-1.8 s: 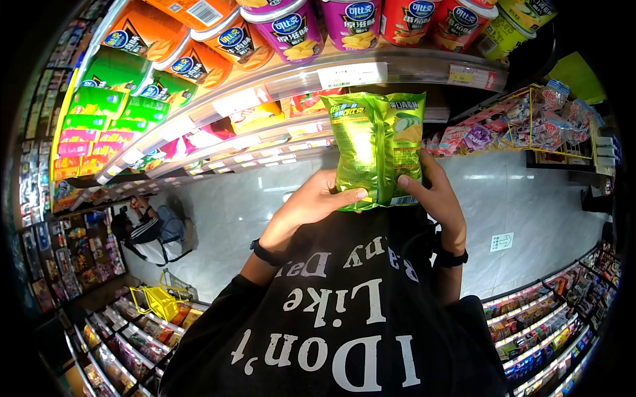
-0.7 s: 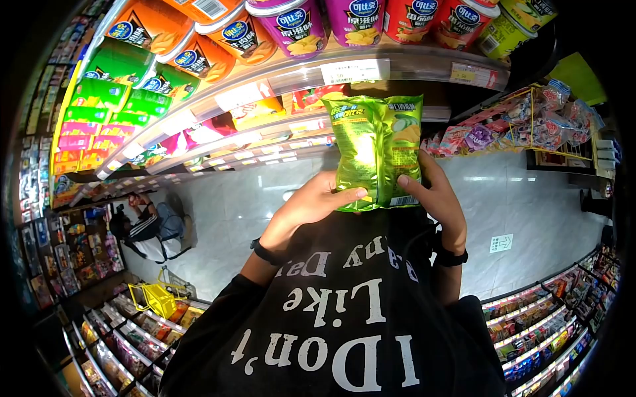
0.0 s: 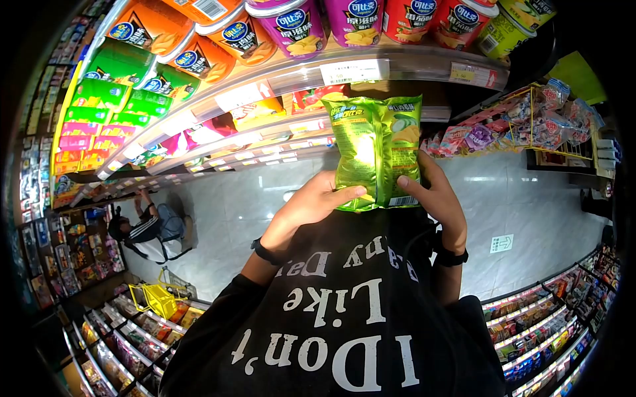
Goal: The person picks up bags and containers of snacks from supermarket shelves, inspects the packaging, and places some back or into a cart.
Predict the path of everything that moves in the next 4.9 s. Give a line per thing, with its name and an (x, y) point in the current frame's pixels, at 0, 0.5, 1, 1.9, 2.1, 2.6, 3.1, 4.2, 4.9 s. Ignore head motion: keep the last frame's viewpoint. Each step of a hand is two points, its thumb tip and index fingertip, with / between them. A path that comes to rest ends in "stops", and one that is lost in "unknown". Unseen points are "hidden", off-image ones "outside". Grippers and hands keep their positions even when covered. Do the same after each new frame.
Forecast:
green cucumber chip bag: (376, 153) (375, 152) (376, 152) (375, 152) (376, 151) (382, 145) (362, 146) (341, 174) (348, 174)
left hand: (363, 188)/(369, 189) (361, 187)/(368, 187) (363, 186)/(368, 186) (362, 191)/(362, 193) (361, 190)/(359, 193) (363, 182)/(367, 175) (340, 154)/(349, 142) (329, 154)/(351, 156) (326, 148)/(351, 150)

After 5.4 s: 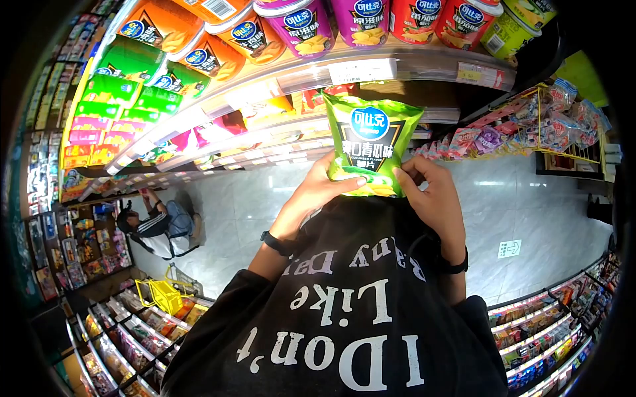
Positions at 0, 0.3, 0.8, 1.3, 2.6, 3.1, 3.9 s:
green cucumber chip bag: (370, 145) (358, 143) (352, 144) (379, 137) (434, 94) (433, 92) (432, 88)
left hand: (364, 180)/(363, 152) (355, 171)/(352, 151) (348, 171)/(349, 155) (364, 160)/(373, 148) (324, 170)/(335, 168) (325, 175)/(338, 176) (331, 183)/(340, 183)
right hand: (400, 170)/(405, 174) (414, 167)/(415, 167) (470, 157)/(469, 157) (397, 159)/(395, 137) (450, 90)/(453, 77) (452, 89)/(459, 74) (423, 114)/(442, 84)

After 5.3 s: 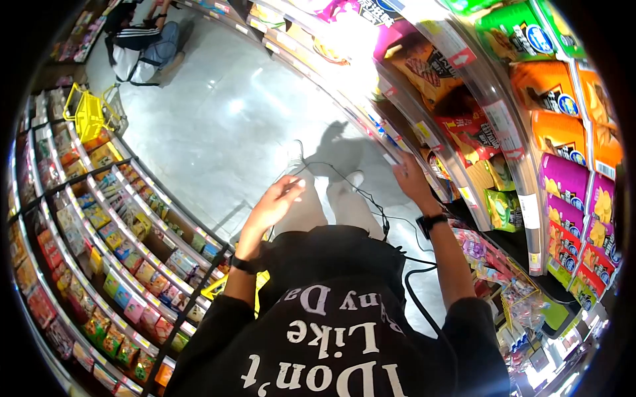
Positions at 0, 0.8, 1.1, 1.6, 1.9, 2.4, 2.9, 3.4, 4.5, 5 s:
red potato sticks pouch: hidden (388, 119) (387, 147) (351, 154) (339, 123) (315, 128) (307, 124) (318, 125) stops
left hand: (300, 182)/(304, 183) (255, 133)/(259, 136) (274, 132)/(276, 136) (305, 146)/(306, 141) (304, 161)/(312, 126) (250, 195)/(276, 151) (256, 186)/(271, 154) (265, 185)/(277, 159) (263, 179)/(277, 160) (268, 172)/(283, 151)
right hand: (394, 168)/(396, 151) (407, 121)/(403, 124) (408, 157)/(403, 159) (375, 182)/(377, 184) (372, 185)/(371, 182) (383, 204)/(383, 190) (299, 214)/(323, 176) (309, 212)/(333, 178) (307, 207)/(327, 178) (310, 200)/(326, 175)

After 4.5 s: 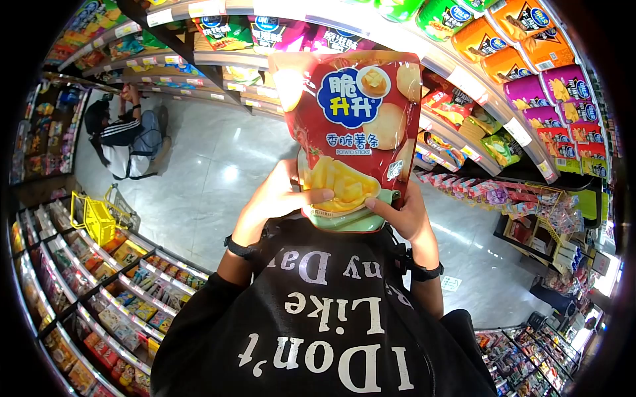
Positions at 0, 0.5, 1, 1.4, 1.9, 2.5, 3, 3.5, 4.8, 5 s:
red potato sticks pouch: (351, 141) (350, 139) (353, 136) (364, 133) (324, 147) (332, 163) (358, 152) stops
left hand: (329, 192)/(331, 176) (329, 186)/(331, 168) (331, 174)/(331, 150) (325, 171)/(318, 136) (308, 162)/(315, 133) (285, 194)/(303, 186) (320, 186)/(328, 171) (325, 191)/(329, 165) (330, 204)/(334, 182) (331, 202)/(334, 182)
right hand: (370, 199)/(372, 174) (369, 194)/(369, 173) (370, 185)/(369, 170) (372, 178)/(377, 160) (344, 222)/(355, 179) (349, 212)/(357, 170) (376, 184)/(381, 162) (377, 192)/(381, 162) (361, 201)/(366, 172) (361, 201)/(366, 172)

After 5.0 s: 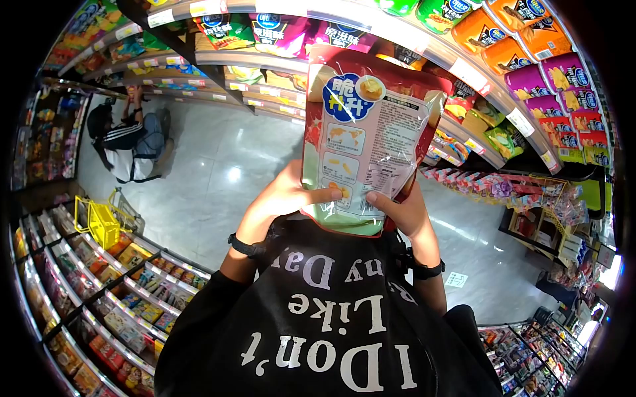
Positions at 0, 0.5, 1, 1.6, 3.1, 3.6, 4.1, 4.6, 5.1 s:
red potato sticks pouch: (365, 141) (364, 138) (362, 135) (362, 135) (361, 123) (305, 130) (322, 139) (350, 128) (354, 134)
left hand: (339, 195)/(341, 175) (338, 193)/(341, 169) (342, 191)/(343, 165) (341, 189)/(343, 164) (337, 170)/(327, 134) (276, 160)/(298, 160) (282, 183)/(300, 176) (280, 140)/(319, 143) (323, 177)/(333, 161)
right hand: (369, 193)/(373, 164) (369, 190)/(373, 161) (364, 188)/(366, 162) (360, 196)/(367, 155) (354, 190)/(370, 155) (353, 188)/(365, 153) (362, 182)/(355, 169) (402, 159)/(396, 169) (385, 170)/(384, 158)

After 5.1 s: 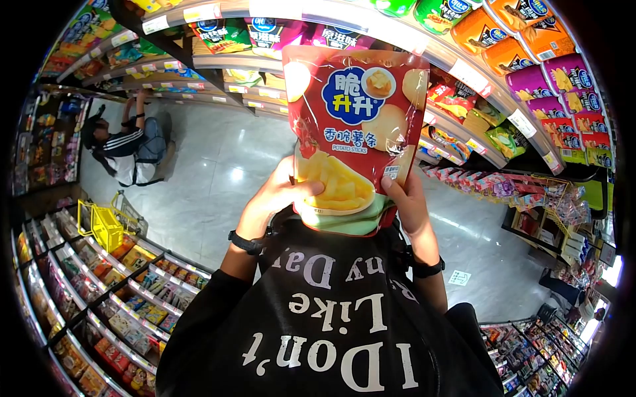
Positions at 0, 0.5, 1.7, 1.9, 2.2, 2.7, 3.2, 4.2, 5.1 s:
red potato sticks pouch: (351, 140) (355, 140) (361, 142) (364, 141) (378, 138) (334, 150) (303, 142) (352, 150) (351, 151)
left hand: (320, 184)/(330, 168) (324, 184)/(333, 169) (333, 179)/(340, 171) (337, 179)/(341, 168) (340, 170)/(336, 145) (309, 147)/(326, 150) (279, 169)/(306, 165) (289, 163)/(319, 156) unknown
right hand: (382, 176)/(382, 164) (366, 194)/(367, 168) (372, 188)/(370, 168) (374, 188)/(375, 168) (379, 180)/(382, 166) (362, 215)/(367, 167) (363, 202)/(367, 178) (415, 171)/(426, 165) (403, 181)/(391, 169)

